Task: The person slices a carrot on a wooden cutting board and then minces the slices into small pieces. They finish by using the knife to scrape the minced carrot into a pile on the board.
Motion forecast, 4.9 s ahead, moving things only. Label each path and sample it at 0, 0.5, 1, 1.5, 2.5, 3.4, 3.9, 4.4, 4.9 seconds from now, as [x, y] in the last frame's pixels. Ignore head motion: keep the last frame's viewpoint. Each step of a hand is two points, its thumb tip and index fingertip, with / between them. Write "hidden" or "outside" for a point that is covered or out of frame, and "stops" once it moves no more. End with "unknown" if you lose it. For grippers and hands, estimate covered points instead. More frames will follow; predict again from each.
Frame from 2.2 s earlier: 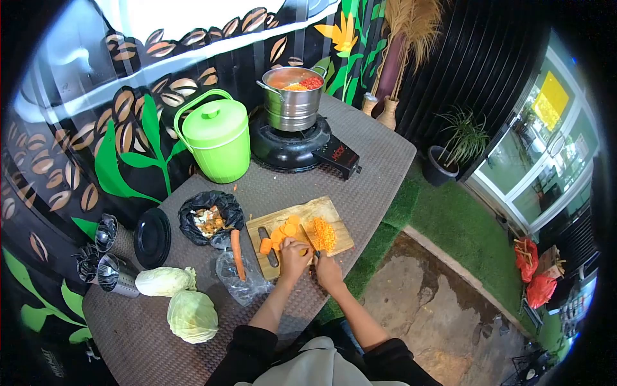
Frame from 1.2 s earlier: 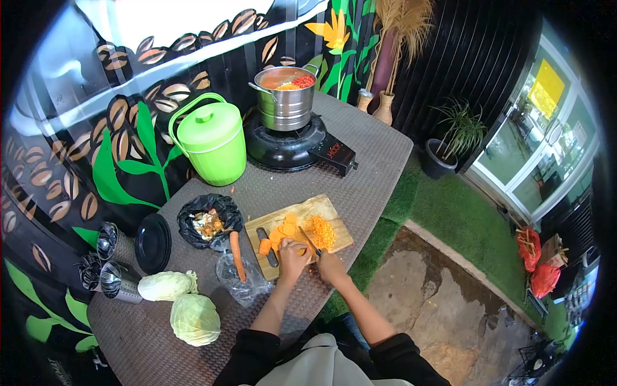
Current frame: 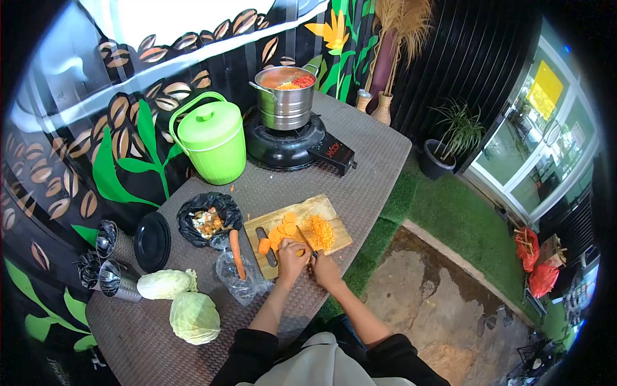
kitchen knife with black handle: [308, 244] [308, 241] [310, 246] [319, 242] [328, 252] [343, 249] [340, 252] [330, 249] [322, 246]
stack of carrot slices: [302, 250] [301, 249] [302, 250] [309, 248] [308, 238] [314, 245] [315, 246] [312, 246] [310, 248]
left hand: [308, 251]/[306, 248] [308, 251]/[306, 249] [307, 249]/[305, 248] [310, 247]/[307, 244] [319, 241]/[310, 232] [310, 248]/[318, 241] [313, 251]/[316, 245] [312, 245]/[311, 243] [307, 248]/[310, 242]
right hand: [311, 257]/[321, 259] [311, 253]/[317, 254] [313, 256]/[320, 256] [326, 252]/[336, 251] [336, 261]/[344, 254] [351, 262]/[359, 264] [348, 265]/[356, 265] [337, 264]/[340, 267] [326, 256]/[333, 260]

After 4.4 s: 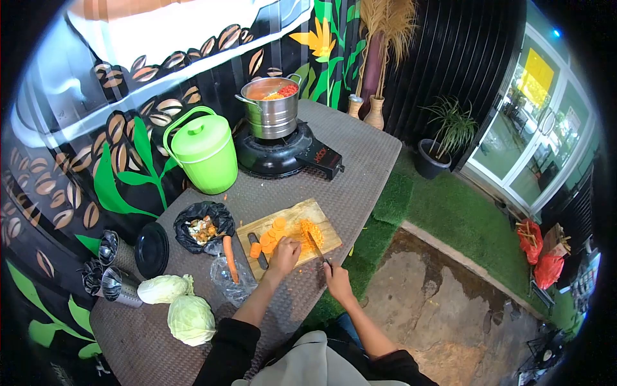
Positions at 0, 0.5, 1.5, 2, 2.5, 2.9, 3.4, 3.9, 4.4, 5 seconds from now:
kitchen knife with black handle: [317, 250] [310, 248] [301, 244] [301, 241] [301, 243] [300, 242] [299, 244] [298, 247] [306, 241] [307, 242]
right hand: [325, 264]/[329, 268] [314, 257]/[321, 261] [305, 255]/[314, 258] [305, 251]/[312, 254] [302, 253]/[311, 254] [301, 253]/[309, 254] [301, 255]/[310, 259] [300, 258]/[310, 259] [309, 252]/[316, 255] [310, 252]/[316, 256]

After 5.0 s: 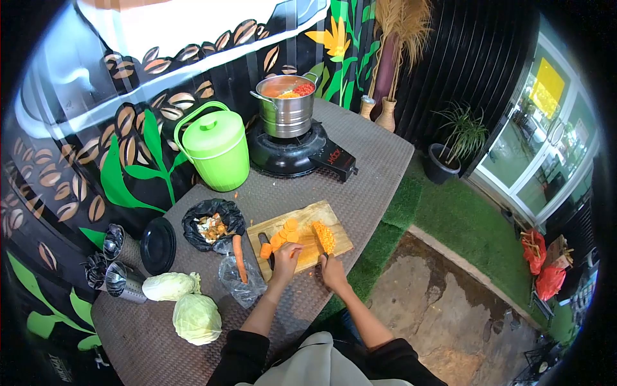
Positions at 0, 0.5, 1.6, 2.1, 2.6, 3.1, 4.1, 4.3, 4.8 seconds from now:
stack of carrot slices: [290, 236] [290, 236] [290, 238] [306, 245] [313, 247] stops
left hand: [300, 249]/[301, 247] [302, 251]/[303, 247] [296, 241]/[294, 240] [309, 251]/[308, 249] stops

